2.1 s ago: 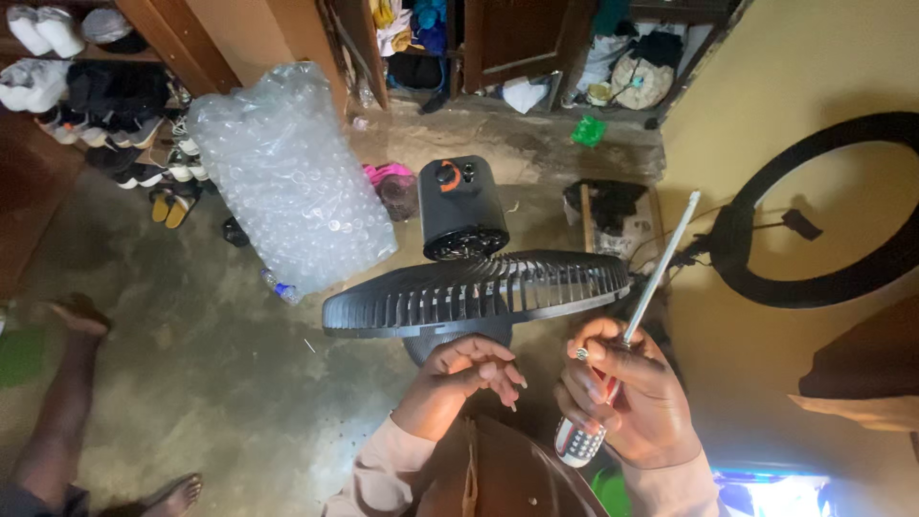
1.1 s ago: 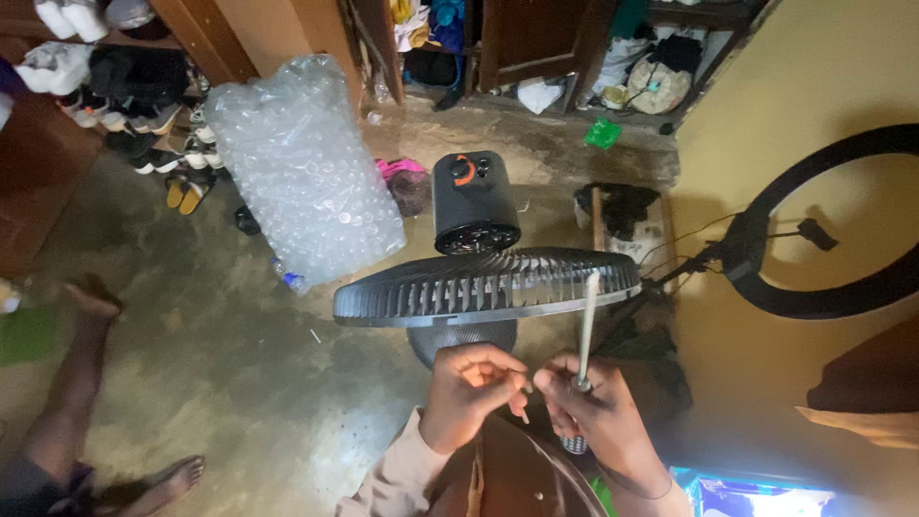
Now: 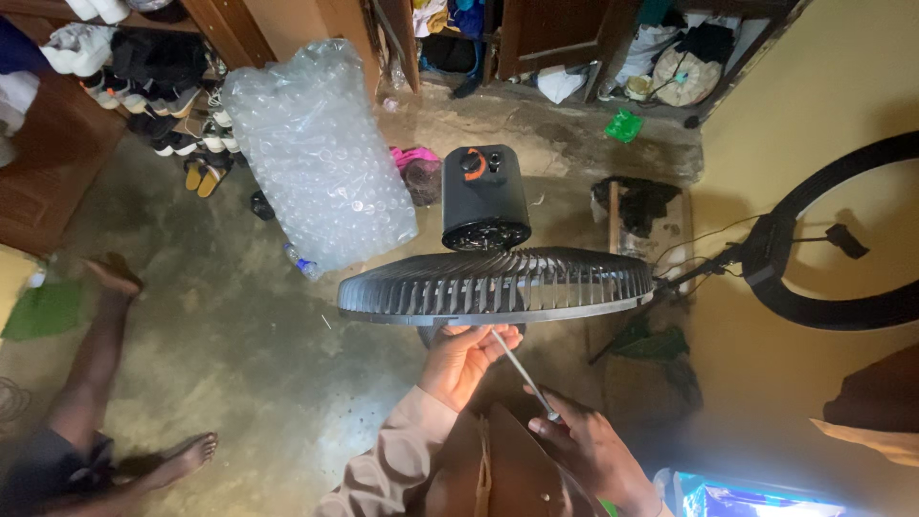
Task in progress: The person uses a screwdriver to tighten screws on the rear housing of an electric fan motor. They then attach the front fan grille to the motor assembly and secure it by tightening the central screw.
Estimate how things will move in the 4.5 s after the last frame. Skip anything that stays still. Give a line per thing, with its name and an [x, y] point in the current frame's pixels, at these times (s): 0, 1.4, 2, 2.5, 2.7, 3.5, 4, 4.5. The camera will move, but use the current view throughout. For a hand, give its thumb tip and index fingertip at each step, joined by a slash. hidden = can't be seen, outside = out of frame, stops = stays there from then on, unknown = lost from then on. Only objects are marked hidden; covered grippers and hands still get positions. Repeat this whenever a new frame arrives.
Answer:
screwdriver with stars-and-stripes handle: [544, 404] [521, 382] [531, 378] [546, 384] [547, 380] [530, 347] [539, 321] [541, 309]
black electric fan with grille: [491, 273] [491, 273] [491, 273] [494, 276] [493, 268] [491, 230] [499, 217] [503, 220]
left hand: [484, 322]/[493, 324] [503, 325]/[494, 300] [460, 320]/[466, 311] [448, 282]/[453, 284] [457, 281]/[463, 286] [439, 303]/[444, 299] [443, 291]/[449, 289] [444, 294]/[449, 291]
right hand: [534, 426]/[531, 380] [522, 418]/[512, 402] [531, 409]/[524, 396] [543, 417]/[536, 407] [548, 417]/[541, 402] [530, 382]/[521, 370] [535, 355]/[527, 343] [539, 345]/[531, 332]

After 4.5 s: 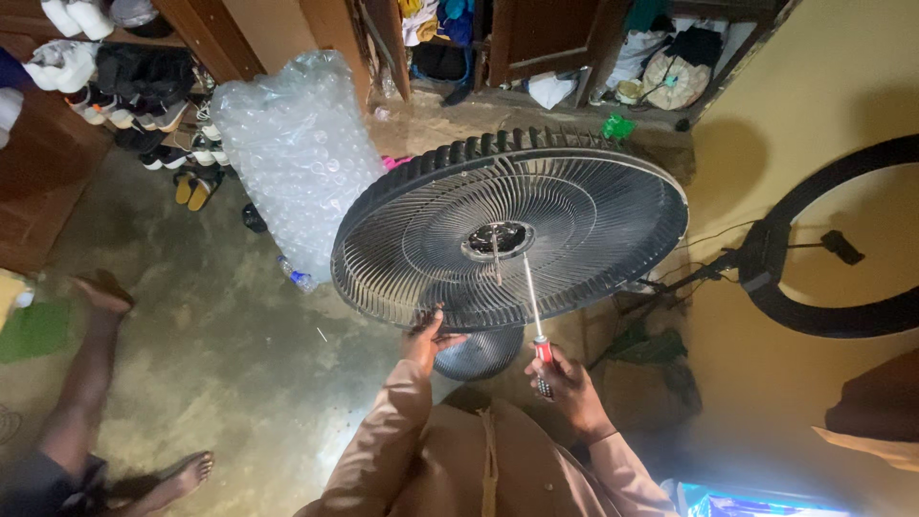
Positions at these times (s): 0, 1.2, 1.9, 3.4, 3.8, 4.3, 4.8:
screwdriver with stars-and-stripes handle: [538, 327] [549, 316] [546, 310] [548, 309] [549, 308] [557, 306] [563, 305]
right hand: [537, 364]/[529, 351] [550, 350]/[542, 337] [550, 345]/[544, 332] [557, 336]/[542, 330] [561, 337]/[545, 329] [568, 333]/[555, 326] [574, 336]/[564, 327]

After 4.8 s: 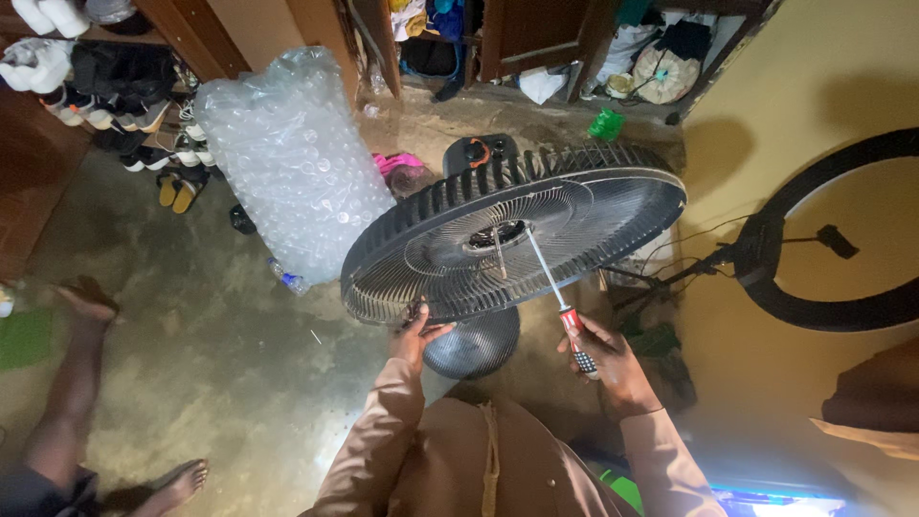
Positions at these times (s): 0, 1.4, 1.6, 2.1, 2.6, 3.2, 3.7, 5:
right hand: [574, 333]/[563, 325] [556, 345]/[569, 325] [573, 336]/[568, 326] [565, 340]/[563, 327] [568, 338]/[560, 334] [567, 330]/[560, 330] [574, 325]/[564, 320] [575, 320]/[562, 322]

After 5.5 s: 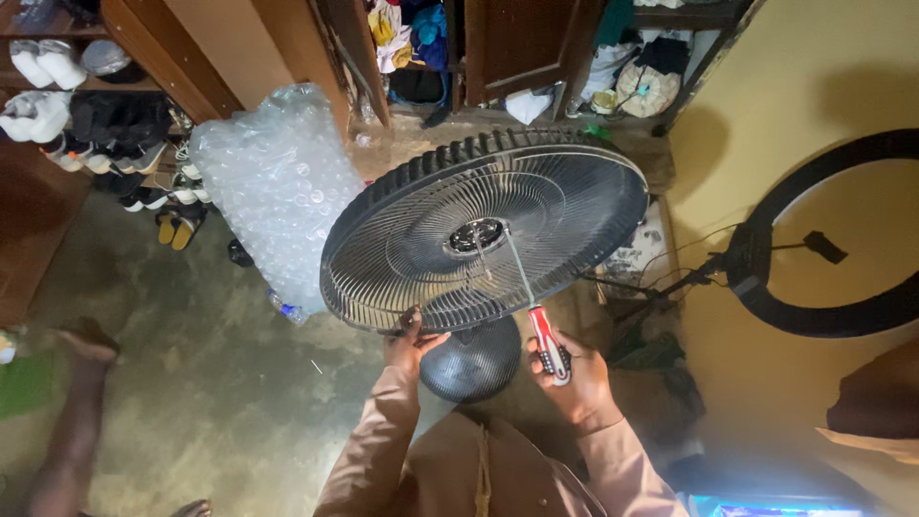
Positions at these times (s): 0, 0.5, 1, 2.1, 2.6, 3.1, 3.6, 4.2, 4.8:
right hand: [558, 330]/[536, 331] [555, 342]/[554, 330] [538, 349]/[551, 329] [546, 332]/[556, 315] [545, 342]/[553, 326] [536, 345]/[546, 334] [552, 324]/[533, 328] [556, 324]/[543, 327] [555, 319]/[531, 330]

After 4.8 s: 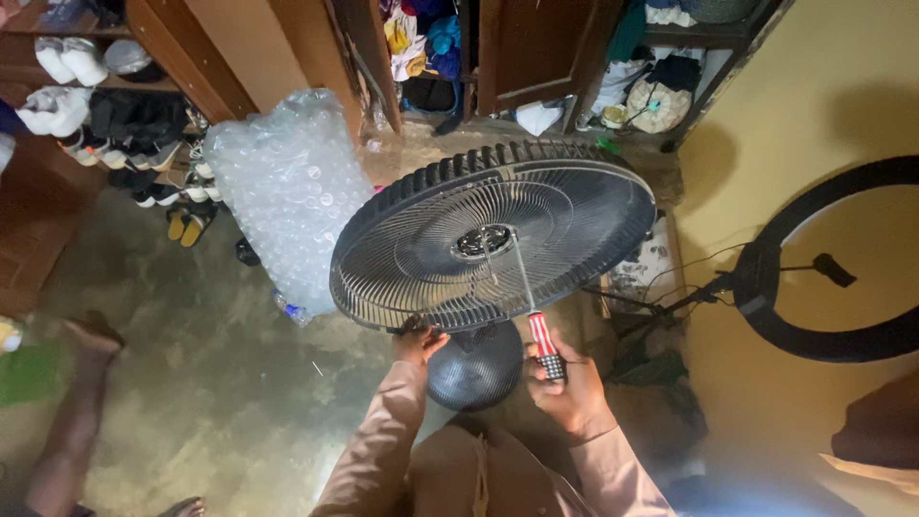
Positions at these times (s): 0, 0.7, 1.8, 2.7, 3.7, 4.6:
screwdriver with stars-and-stripes handle: [533, 309] [538, 322] [523, 335] [534, 331] [533, 322] [541, 319]
black electric fan with grille: [484, 241] [483, 252] [481, 262] stops
left hand: [431, 317]/[429, 307] [409, 320]/[422, 312] [419, 322]/[437, 328] [481, 342]/[488, 349] [515, 291]/[526, 287] [494, 284]/[488, 264]
right hand: [560, 329]/[535, 339] [552, 352]/[542, 350] [544, 364]/[517, 364] [541, 368]/[540, 362] [540, 365]/[548, 343] [547, 357]/[563, 335]

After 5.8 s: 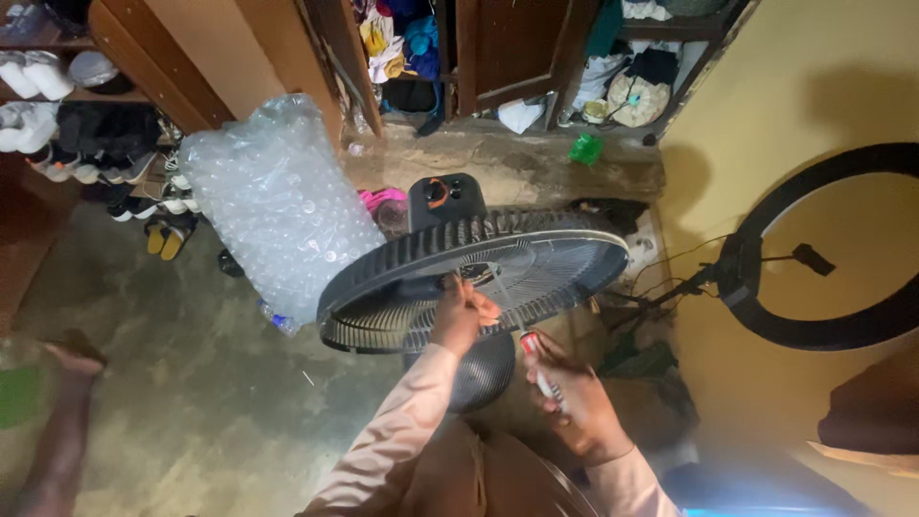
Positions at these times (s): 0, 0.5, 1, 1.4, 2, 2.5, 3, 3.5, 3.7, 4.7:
screwdriver with stars-and-stripes handle: [527, 336] [532, 332] [533, 330] [524, 329] [537, 357] [543, 360] [537, 367] [543, 377] [549, 391] [527, 442]
black electric fan with grille: [471, 274] [480, 271] [474, 271] [477, 271] [479, 272] [470, 296] stops
left hand: [465, 281]/[477, 286] [488, 279]/[489, 270] [472, 287]/[480, 278] [479, 287]/[486, 284] [488, 288]/[483, 267] [503, 420]/[500, 411] [517, 465]/[521, 452] [518, 459]/[528, 447] [482, 361]/[497, 360] [450, 347]/[451, 360]
right hand: [527, 363]/[531, 335] [540, 373]/[542, 335] [556, 351]/[543, 337] [530, 359]/[537, 334] [559, 382]/[545, 366] [560, 388]/[553, 367] [556, 393]/[547, 378] [563, 405]/[553, 384] [572, 427]/[561, 401] [551, 474]/[539, 445]

